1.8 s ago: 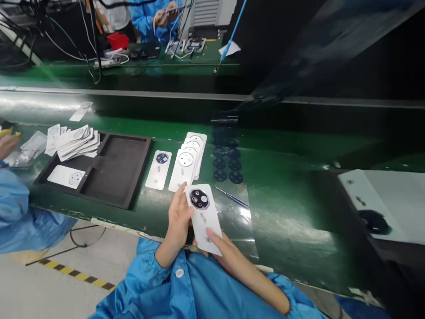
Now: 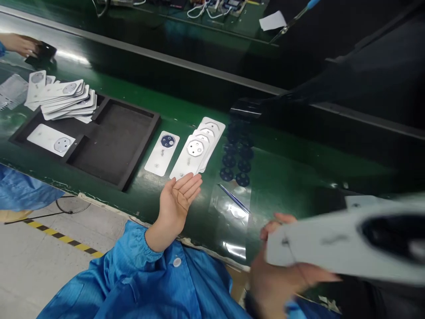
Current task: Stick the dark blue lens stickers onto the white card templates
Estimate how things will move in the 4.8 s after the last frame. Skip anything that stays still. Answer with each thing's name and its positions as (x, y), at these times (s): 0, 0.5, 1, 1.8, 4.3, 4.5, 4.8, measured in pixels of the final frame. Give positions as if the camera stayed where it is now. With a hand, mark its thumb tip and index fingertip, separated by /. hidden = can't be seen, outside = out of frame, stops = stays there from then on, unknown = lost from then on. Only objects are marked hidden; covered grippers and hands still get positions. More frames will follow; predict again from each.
white card with dark lens sticker: (345, 241) (205, 207) (209, 207) (214, 210) hidden (169, 201) (189, 196)
left hand: (178, 178)/(195, 174) (181, 175)/(195, 169) (206, 188)/(205, 178) (213, 192)/(212, 181) (159, 170)/(178, 165) (163, 170)/(179, 163) (167, 168)/(179, 163)
right hand: (273, 240)/(218, 203) (220, 209)/(191, 209) (213, 191)/(208, 192) (219, 192)/(211, 188) unknown

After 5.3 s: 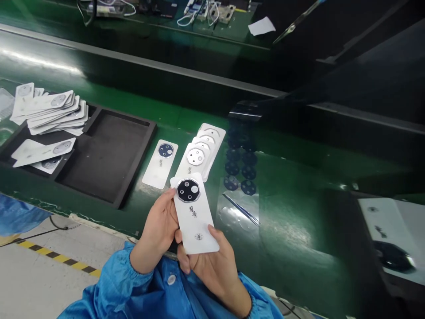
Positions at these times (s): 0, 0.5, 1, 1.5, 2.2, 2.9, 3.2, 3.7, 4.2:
white card with dark lens sticker: (194, 214) (194, 226) (197, 217) (118, 317) (160, 263) (156, 262) (156, 266) outside (146, 261)
left hand: (178, 188)/(187, 194) (193, 195)/(192, 203) (182, 192)/(184, 198) (91, 239)/(108, 223) (150, 232)/(167, 216) (148, 244)/(159, 217) (161, 258)/(142, 219) (72, 280)/(98, 226) (110, 263)/(135, 253)
right hand: (207, 225)/(182, 230) (203, 209)/(200, 196) (205, 209)/(196, 206) (152, 307)/(149, 311) (163, 284)/(155, 304) (158, 274)/(153, 289) (145, 311)/(148, 263) (145, 296)/(130, 305) (160, 274)/(149, 256)

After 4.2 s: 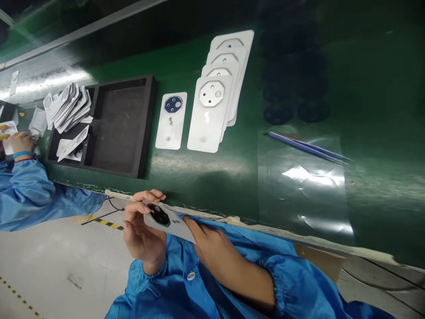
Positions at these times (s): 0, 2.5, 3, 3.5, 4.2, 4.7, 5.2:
white card with dark lens sticker: (174, 222) hidden (171, 232) (176, 286) (176, 234) (161, 280) (177, 240)
left hand: (124, 221)/(151, 212) outside/(86, 313) (76, 263)/(82, 244) (86, 227)/(99, 215) (90, 227)/(103, 212) (97, 221)/(114, 205) (140, 213)/(158, 218)

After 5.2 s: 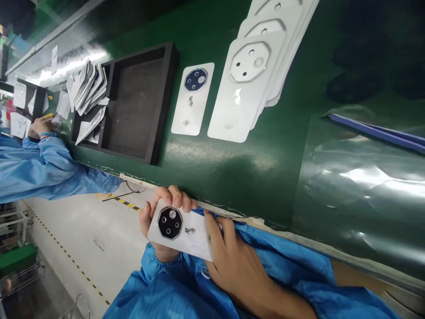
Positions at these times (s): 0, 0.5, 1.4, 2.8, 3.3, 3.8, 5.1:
white card with dark lens sticker: (186, 231) (182, 234) (187, 249) (245, 178) (248, 181) stops
blue tweezers: (379, 134) (379, 134) (379, 134) (379, 134) (379, 134) hidden (291, 176)
left hand: (148, 201)/(168, 208) (157, 198)/(160, 207) (160, 195)/(164, 205) (251, 201)/(265, 204) (247, 199)/(259, 205) (247, 198)/(267, 209) (252, 200)/(258, 198)
right hand: (213, 246)/(204, 214) (189, 258)/(204, 219) (199, 296)/(213, 226) unknown

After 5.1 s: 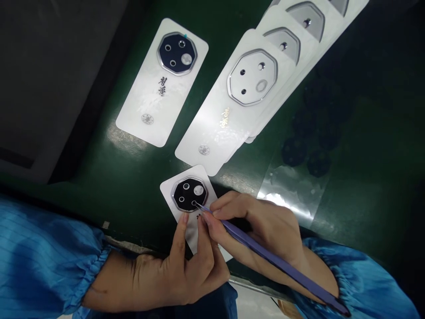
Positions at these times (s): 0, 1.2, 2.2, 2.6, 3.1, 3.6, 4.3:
blue tweezers: (272, 258) (277, 243) (262, 260) (262, 255) (262, 252) (268, 257) (267, 250)

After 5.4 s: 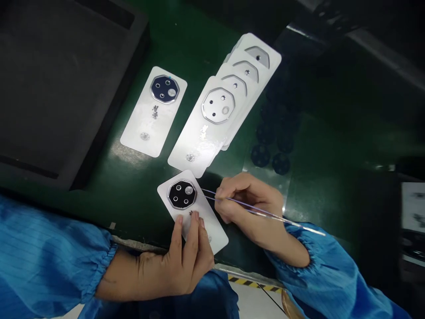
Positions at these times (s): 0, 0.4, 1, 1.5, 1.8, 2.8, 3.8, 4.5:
white card with dark lens sticker: (193, 214) (191, 213) (192, 218) (191, 216) (191, 214) (196, 225) (197, 223) (200, 226)
blue tweezers: (262, 213) (221, 204) (180, 195) (187, 203) hidden hidden hidden hidden
left hand: (203, 243)/(205, 233) (201, 248)/(205, 232) (199, 237)/(215, 240) (198, 233)/(208, 234) (187, 226)/(197, 226) (191, 240)/(212, 240) (192, 243)/(211, 243) (192, 243)/(213, 247)

